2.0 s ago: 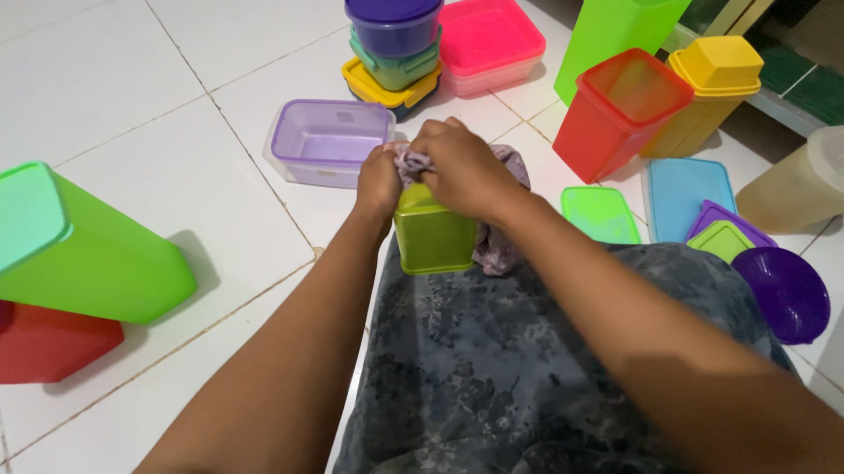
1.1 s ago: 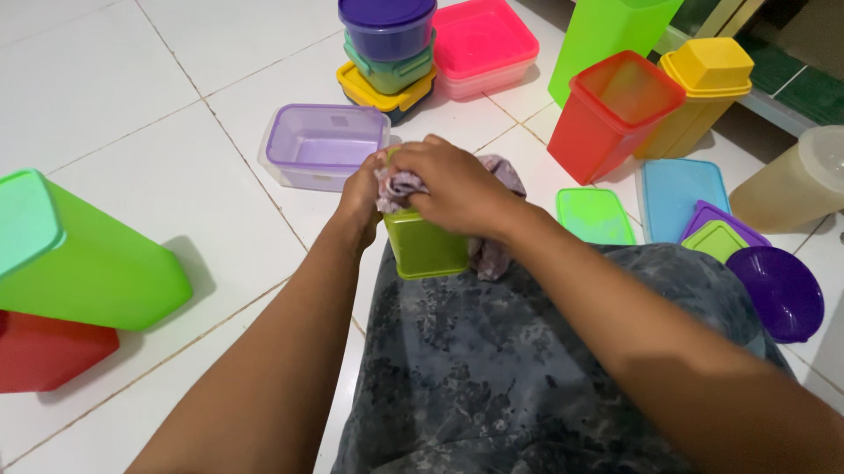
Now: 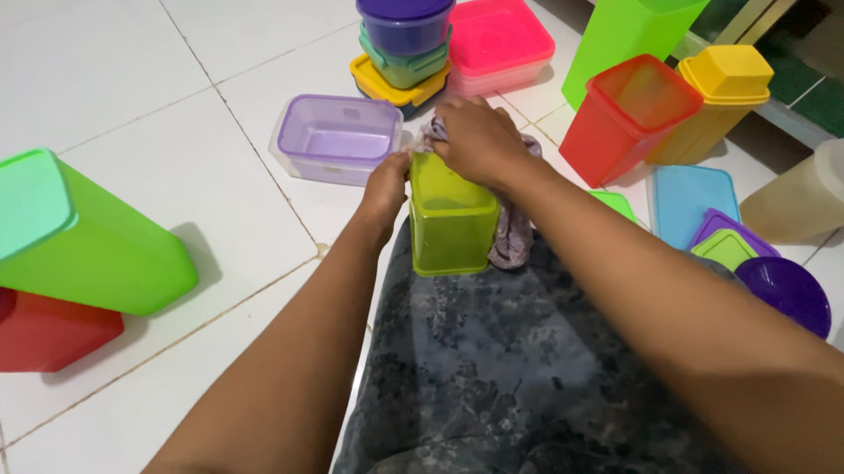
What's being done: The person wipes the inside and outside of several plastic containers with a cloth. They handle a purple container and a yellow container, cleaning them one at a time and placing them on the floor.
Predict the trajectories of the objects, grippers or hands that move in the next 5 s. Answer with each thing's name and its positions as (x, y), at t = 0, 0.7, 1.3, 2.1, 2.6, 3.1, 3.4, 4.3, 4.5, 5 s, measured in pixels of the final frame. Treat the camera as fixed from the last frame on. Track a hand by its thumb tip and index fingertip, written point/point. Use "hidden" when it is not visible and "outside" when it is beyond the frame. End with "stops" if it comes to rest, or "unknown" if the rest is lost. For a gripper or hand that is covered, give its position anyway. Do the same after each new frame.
translucent yellow-green container: (451, 213) (443, 207) (437, 204) (420, 212) (430, 201) (429, 202) (429, 195) (413, 161) (401, 154) (393, 163)
mauve patterned cloth: (512, 217) (499, 234) (479, 230) (476, 240) (481, 211) (481, 215) (475, 203) (464, 201) (451, 192) (482, 176)
left hand: (405, 154)/(421, 157) (395, 152)/(416, 155) (392, 154)/(416, 160) (395, 142)/(407, 142) (402, 138)/(410, 143) (399, 147)/(412, 154) (398, 143)/(406, 149) (404, 124)/(397, 136) (395, 114)/(414, 138) (351, 131)/(389, 149)
right hand: (436, 148)/(440, 117) (468, 164)/(502, 161) (491, 227)/(484, 198) (418, 153)/(421, 133) (408, 142)/(416, 127) (419, 145)/(428, 144) (451, 120)/(443, 123) (451, 109)/(451, 133) (445, 117)/(450, 136) (479, 105)/(511, 96)

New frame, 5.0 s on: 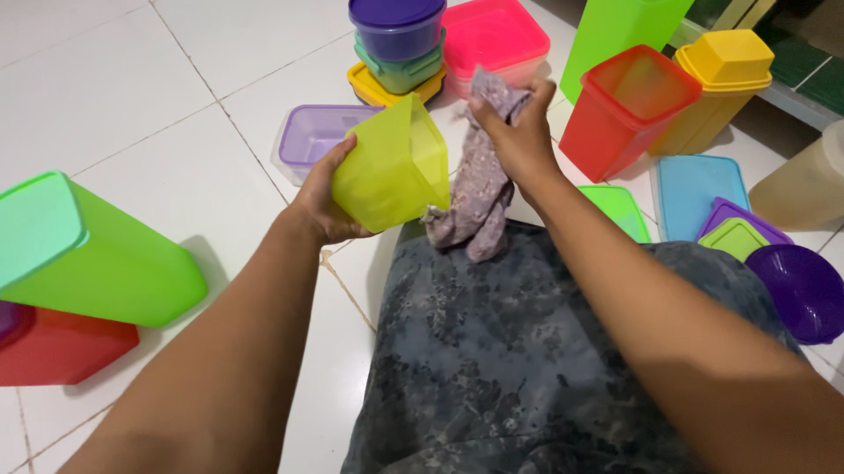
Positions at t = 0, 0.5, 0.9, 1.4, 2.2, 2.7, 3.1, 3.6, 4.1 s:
translucent yellow-green container: (392, 166) (397, 177) (408, 170) (428, 173) (410, 153) (431, 164) (436, 156) (436, 156) (434, 146)
mauve patterned cloth: (480, 174) (471, 240) (467, 246) (471, 251) (473, 233) (472, 241) (473, 240) (481, 232) (480, 217)
left hand: (349, 136)/(387, 152) (372, 138)/(399, 157) (381, 130)/(406, 147) (405, 134)/(425, 154) (380, 120)/(402, 137) (404, 132)/(419, 146) (402, 127)/(421, 140) (409, 130)/(416, 129) (404, 126)/(411, 123)
right hand: (473, 104)/(505, 94) (434, 185)/(424, 172) (428, 210)/(415, 184) (421, 215)/(405, 189) (449, 187)/(434, 152) (419, 185)/(405, 177) (428, 180)/(413, 184) (475, 175)/(449, 166) (499, 133)/(450, 150)

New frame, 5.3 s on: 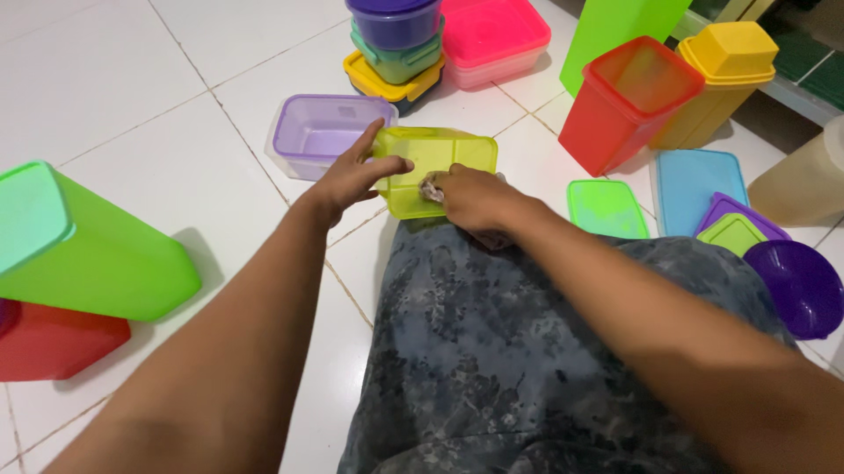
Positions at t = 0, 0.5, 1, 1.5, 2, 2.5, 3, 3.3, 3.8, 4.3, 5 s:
translucent yellow-green container: (430, 165) (441, 160) (445, 161) (433, 170) (431, 168) (445, 143) (454, 101) (461, 122) (473, 81) (468, 112) (429, 77)
mauve patterned cloth: (483, 234) (463, 224) (499, 201) (525, 182) (481, 178) (476, 197) (481, 196) (502, 198) (496, 113) (518, 170) (495, 195)
left hand: (406, 167)/(379, 119) (408, 166)/(380, 128) (418, 168)/(392, 127) (402, 159)/(378, 134) (419, 154)/(387, 131) (437, 146)/(385, 129) (454, 137)/(383, 109) (461, 159)/(449, 142) (472, 99)/(459, 113) (420, 95)/(438, 101) (367, 88)/(384, 85)
right hand: (449, 196)/(439, 188) (422, 203)/(413, 205) (404, 193)/(399, 194) (541, 125)/(529, 124) (485, 168)/(505, 153) (486, 167)/(494, 170) (479, 147)/(496, 143) (497, 133)/(506, 131) (497, 118)/(521, 101) (544, 98)/(540, 86) (521, 146)/(520, 140)

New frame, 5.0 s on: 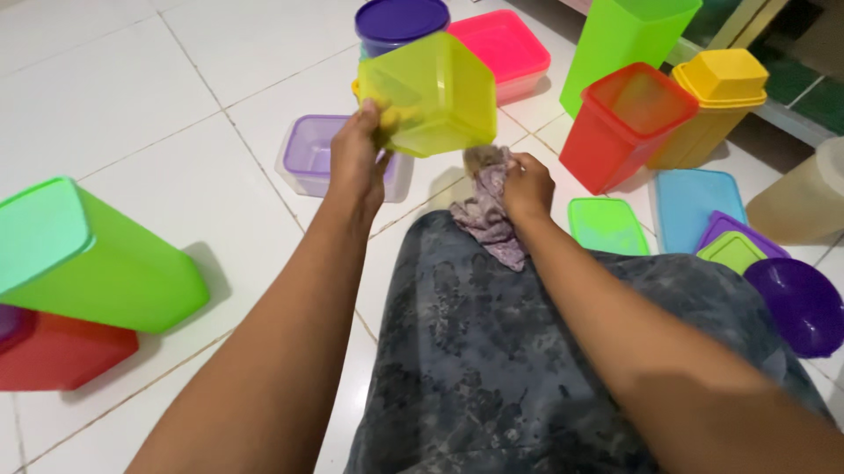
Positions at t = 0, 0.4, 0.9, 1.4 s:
translucent yellow-green container: (427, 96) (342, 114) (224, 206) (207, 224)
mauve patterned cloth: (491, 208) (436, 179) (330, 238) (310, 276)
left hand: (368, 106)/(384, 103) (329, 113)/(321, 112) (238, 219)/(227, 213) (226, 247)/(217, 240)
right hand: (515, 161)/(513, 155) (422, 111)/(414, 109) (286, 187)/(276, 189) (267, 233)/(260, 224)

